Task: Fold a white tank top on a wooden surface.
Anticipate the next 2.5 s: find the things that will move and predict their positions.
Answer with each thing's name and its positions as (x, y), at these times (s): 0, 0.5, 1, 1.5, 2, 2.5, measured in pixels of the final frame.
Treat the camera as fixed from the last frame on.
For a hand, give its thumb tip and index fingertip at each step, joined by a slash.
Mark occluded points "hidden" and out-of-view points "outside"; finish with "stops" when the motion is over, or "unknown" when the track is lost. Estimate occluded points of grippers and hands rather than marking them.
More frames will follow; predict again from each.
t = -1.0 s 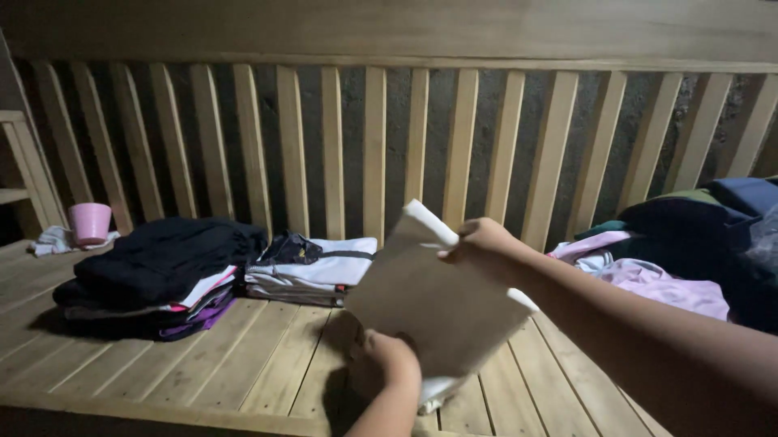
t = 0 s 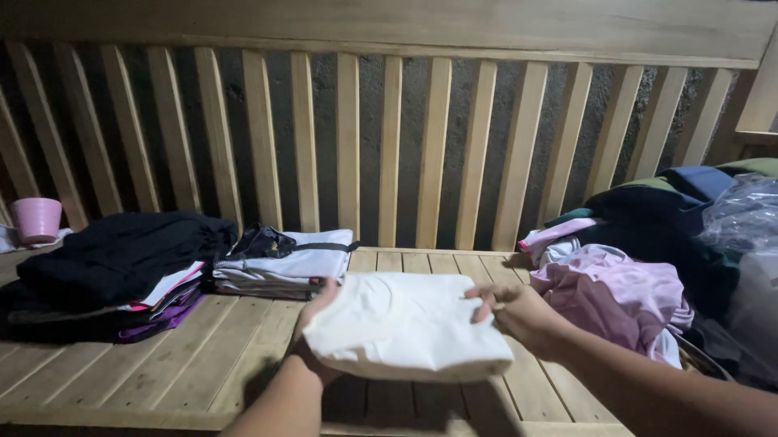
white tank top: (407, 323) (418, 353) (418, 357) (421, 364) (421, 365) (415, 362)
left hand: (316, 278)/(367, 284) (372, 322)/(374, 321) (459, 326)/(453, 316) (424, 323)/(422, 309) (384, 321)/(382, 303) (446, 336)/(431, 315)
right hand: (491, 318)/(477, 318) (491, 334)/(479, 320) (454, 339)/(445, 318) (448, 336)/(450, 319) (450, 337)/(453, 318) (451, 343)/(451, 314)

